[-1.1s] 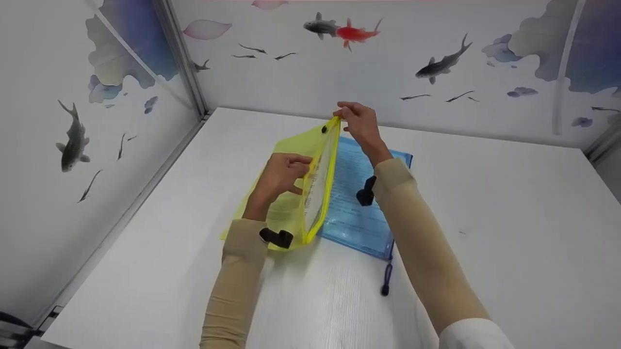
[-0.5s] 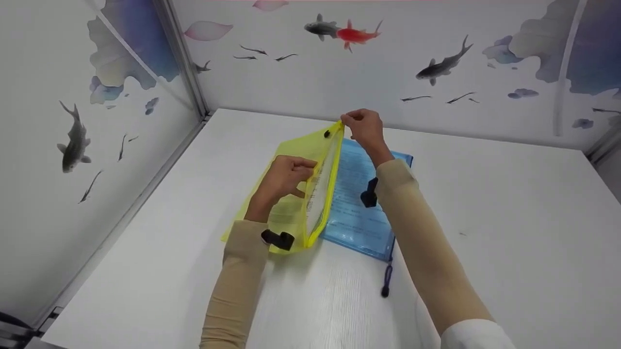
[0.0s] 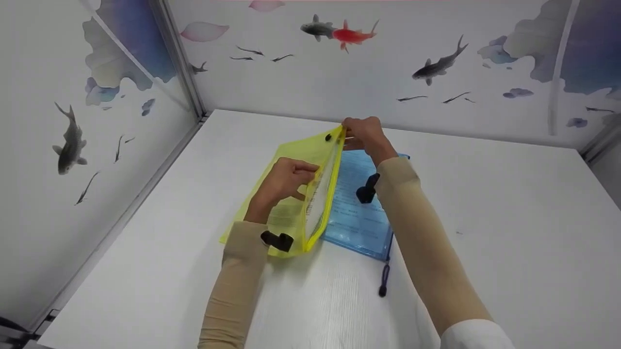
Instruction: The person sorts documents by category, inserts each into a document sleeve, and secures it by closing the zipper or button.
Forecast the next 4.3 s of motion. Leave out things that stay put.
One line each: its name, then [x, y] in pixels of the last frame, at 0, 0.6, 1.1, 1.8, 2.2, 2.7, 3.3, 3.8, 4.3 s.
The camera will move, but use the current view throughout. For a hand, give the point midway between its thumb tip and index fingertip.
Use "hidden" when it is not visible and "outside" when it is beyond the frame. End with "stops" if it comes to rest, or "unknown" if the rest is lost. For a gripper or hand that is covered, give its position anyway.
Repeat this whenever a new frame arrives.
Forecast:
yellow zippered document sleeve: [292, 191] [290, 189] [288, 189] [288, 188] [289, 188] [294, 180] [298, 179] [305, 175] [308, 173]
left hand: [322, 173] [324, 179] [327, 156] [331, 137] [339, 148] [343, 170] [339, 186] [336, 211] [337, 231]
right hand: [347, 126] [345, 122] [339, 117] [341, 117] [341, 118] [347, 114] [349, 113] [359, 108] [358, 106]

